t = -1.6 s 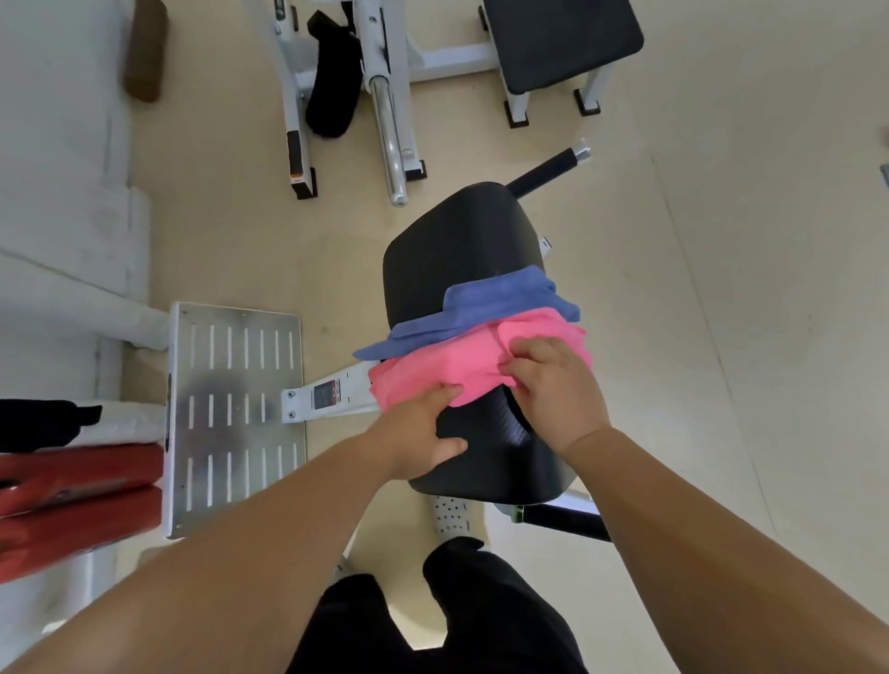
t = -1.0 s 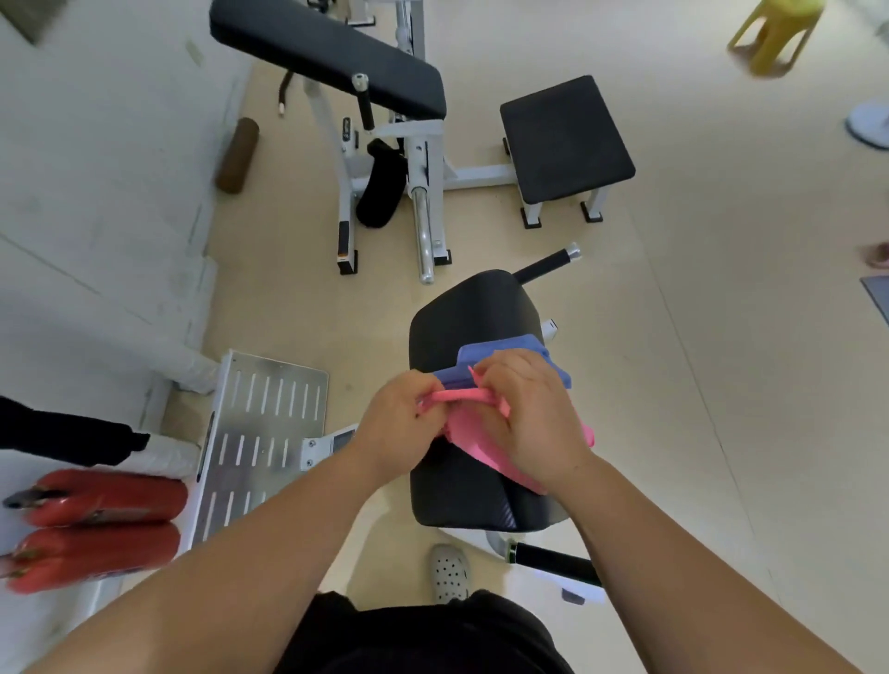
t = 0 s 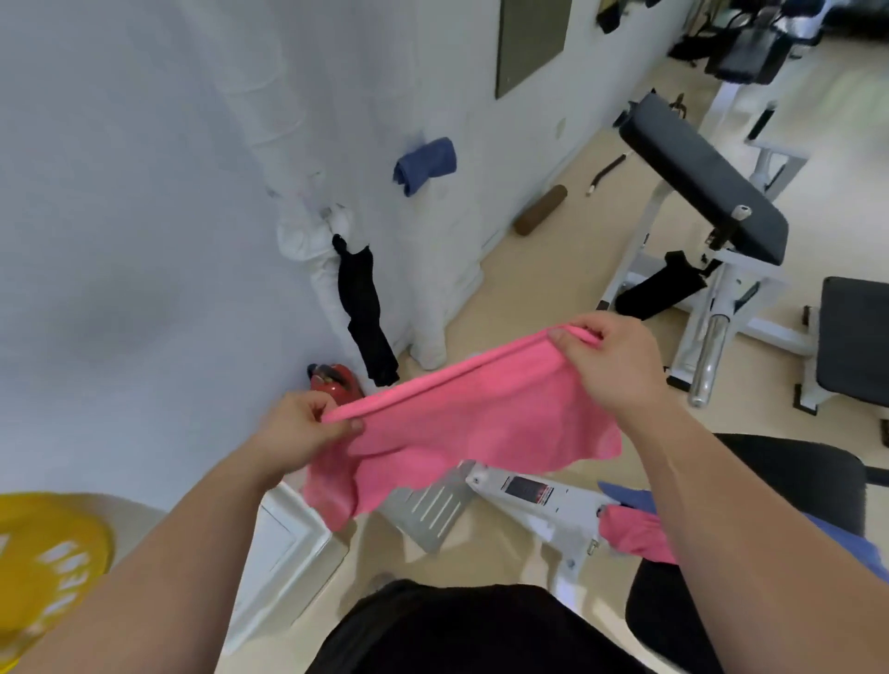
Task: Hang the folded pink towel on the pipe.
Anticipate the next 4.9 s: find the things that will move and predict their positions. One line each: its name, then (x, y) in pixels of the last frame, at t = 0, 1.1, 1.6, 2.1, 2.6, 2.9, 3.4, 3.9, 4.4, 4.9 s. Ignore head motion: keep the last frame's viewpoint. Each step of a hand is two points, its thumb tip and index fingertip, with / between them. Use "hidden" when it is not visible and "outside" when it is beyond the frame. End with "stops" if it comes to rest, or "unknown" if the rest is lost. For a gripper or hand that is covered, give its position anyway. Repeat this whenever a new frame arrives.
pink towel: (465, 417) (306, 342) (369, 311) (348, 273) (361, 296) (357, 278) (303, 291) (316, 235) (333, 223) (350, 252)
left hand: (360, 429)/(331, 434) (296, 346)/(308, 299) (335, 286)/(325, 256) (303, 255)/(320, 261) (326, 241)/(346, 255) (326, 236)/(341, 251) (214, 239)/(237, 240) (203, 232)/(207, 222) (212, 203)/(212, 209) (297, 213)/(290, 228)
right hand: (556, 328)/(553, 334) (307, 317)/(295, 297) (354, 265)/(357, 263) (370, 242)/(377, 238) (335, 240)/(343, 241) (330, 235)/(343, 235) (384, 285)/(397, 283) (381, 170)/(398, 173) (398, 148)/(401, 146) (367, 194)/(369, 178)

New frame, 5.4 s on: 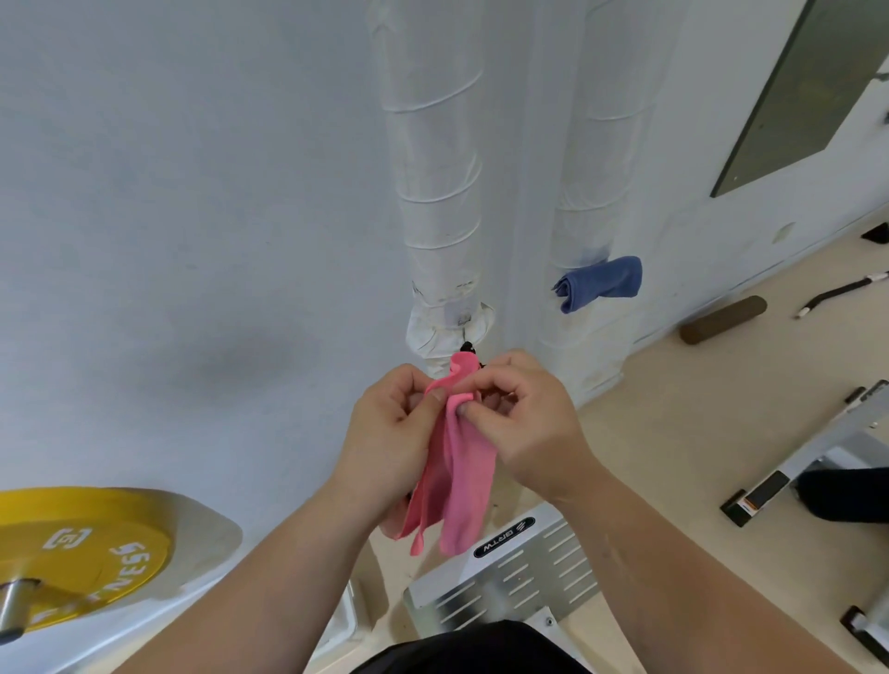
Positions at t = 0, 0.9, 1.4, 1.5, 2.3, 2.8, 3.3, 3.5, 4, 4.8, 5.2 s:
pink towel: (456, 466) (449, 432) (480, 402) (471, 409) (472, 427) (458, 411) (470, 417) (472, 427) (489, 427) (472, 420) (486, 387)
left hand: (442, 384)/(437, 407) (411, 371)/(418, 338) (411, 326)/(412, 345) (408, 328)/(401, 347) (467, 343)/(498, 358) (363, 323)/(407, 322) (381, 380)/(395, 360) (387, 385)/(405, 361) (469, 422)/(497, 389) (446, 380)/(452, 337) (463, 409)/(424, 342)
right hand: (458, 403)/(450, 393) (499, 408)/(511, 398) (512, 357)/(520, 345) (512, 361)/(522, 350) (500, 438)/(515, 371) (519, 457)/(498, 441) (580, 416)/(563, 413) (553, 435)/(549, 402) (493, 419)/(490, 369) (515, 397)/(505, 331) (525, 370)/(504, 355)

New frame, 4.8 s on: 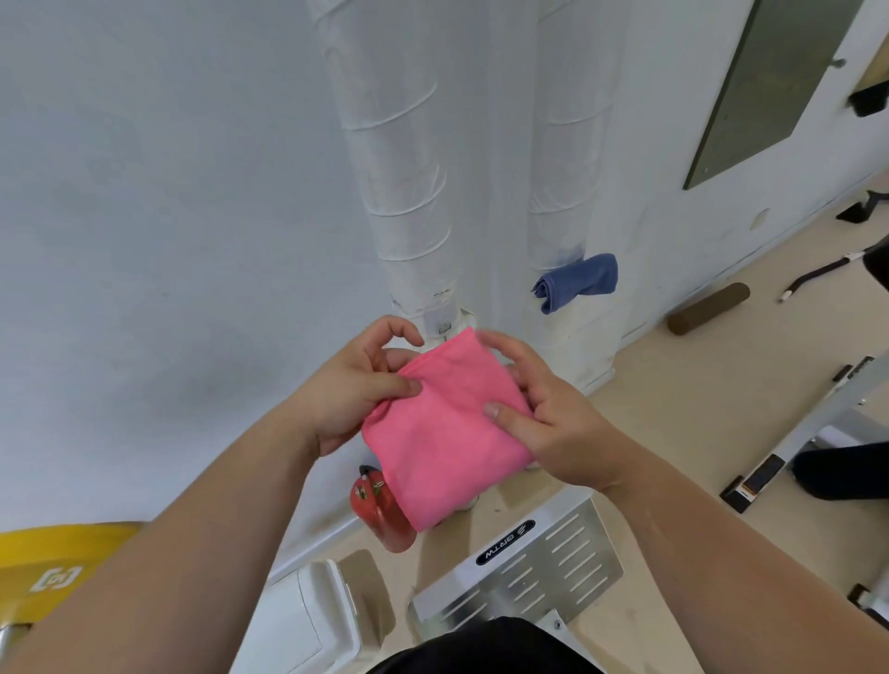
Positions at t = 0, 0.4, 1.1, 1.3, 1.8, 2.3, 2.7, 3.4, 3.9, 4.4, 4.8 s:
pink towel: (447, 428) (461, 395) (466, 306) (468, 262) (419, 130) outside outside outside outside outside outside
left hand: (419, 391)/(423, 347) (438, 418)/(399, 354) (449, 328)/(454, 276) (452, 275)/(451, 235) (370, 97)/(401, 65) outside outside outside outside outside (371, 40)/outside
right hand: (489, 402)/(472, 338) (497, 375)/(474, 361) (500, 326)/(485, 284) (517, 269)/(511, 238) (490, 75)/(466, 73) outside outside outside outside outside (447, 40)/outside

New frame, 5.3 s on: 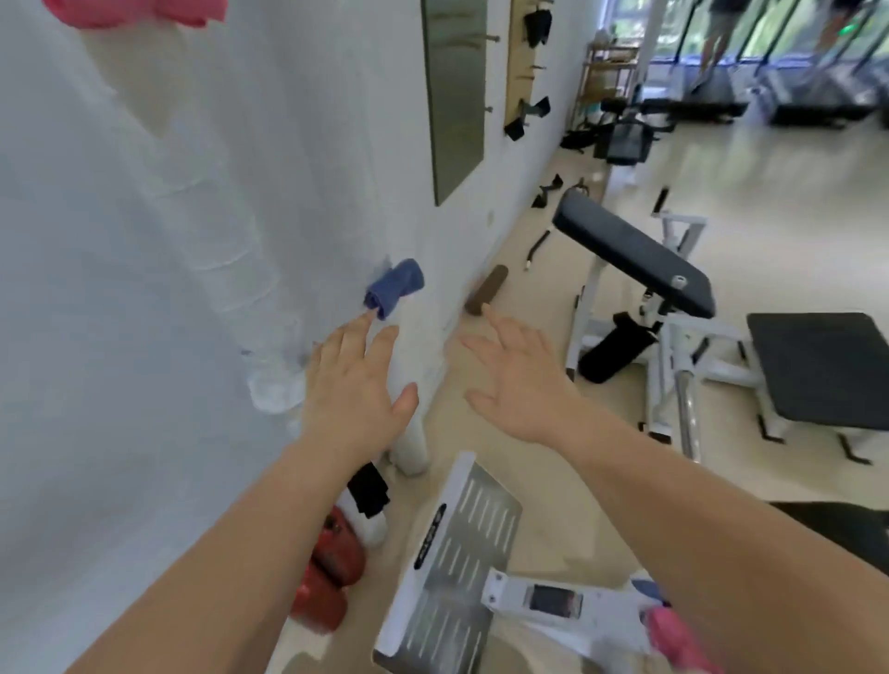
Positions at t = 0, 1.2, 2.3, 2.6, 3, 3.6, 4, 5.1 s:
pink towel: (675, 639) outside outside outside outside outside outside (433, 493)
left hand: (413, 387)/(385, 337) outside outside outside (660, 639)/(663, 663) (518, 657)/outside (431, 662)/(430, 668) (353, 477)/(367, 501)
right hand: (464, 388)/(462, 330) outside outside outside outside (675, 599)/(649, 590) (484, 600)/(490, 633) (458, 439)/(441, 450)

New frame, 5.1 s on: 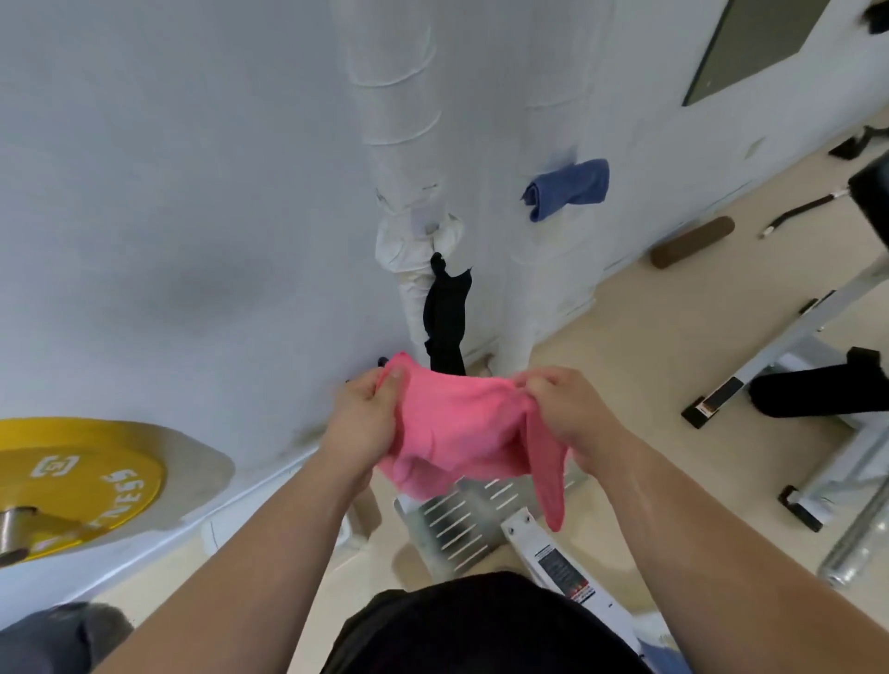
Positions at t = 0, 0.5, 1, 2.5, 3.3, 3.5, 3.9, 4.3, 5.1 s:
pink towel: (461, 428) (521, 421) (557, 406) (585, 433) (509, 367) (499, 372) (480, 323) (493, 326) (512, 321)
left hand: (401, 366)/(407, 394) (506, 351)/(529, 354) (521, 337)/(551, 346) (546, 338)/(572, 359) (451, 305)/(483, 315) (409, 288)/(442, 285) (377, 248)/(407, 237) (378, 242)/(402, 233) (394, 272)/(416, 278)
right hand: (529, 388)/(504, 389) (536, 366)/(520, 360) (545, 358)/(551, 344) (547, 347)/(587, 338) (533, 364)/(531, 345) (537, 368)/(552, 359) (596, 326)/(588, 319) (600, 332)/(619, 344) (632, 289)/(633, 275)

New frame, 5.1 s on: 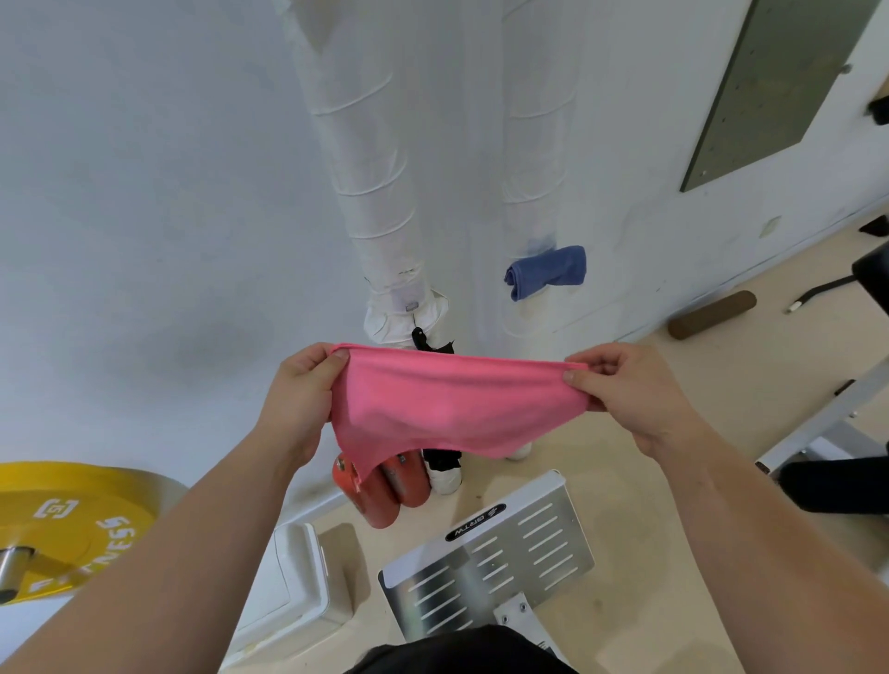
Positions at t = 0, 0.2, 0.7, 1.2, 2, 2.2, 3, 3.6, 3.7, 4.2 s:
pink towel: (447, 403) (456, 436) (466, 474) (473, 482) (470, 412) (484, 396) (481, 394) (438, 392) (432, 390) (442, 412)
left hand: (343, 353)/(362, 359) (359, 362)/(373, 379) (454, 393)/(473, 415) (459, 402)/(482, 417) (412, 353)/(430, 365) (416, 332)/(433, 349) (452, 336)/(504, 328) (351, 330)/(390, 298) (337, 339)/(375, 304) (335, 388)/(359, 341)
right hand: (566, 378)/(565, 365) (560, 389)/(561, 378) (471, 421)/(456, 404) (465, 421)/(466, 410) (508, 376)/(527, 379) (515, 335)/(537, 340) (498, 402)/(495, 386) (502, 449)/(494, 428) (516, 455)/(501, 434) (534, 440)/(521, 409)

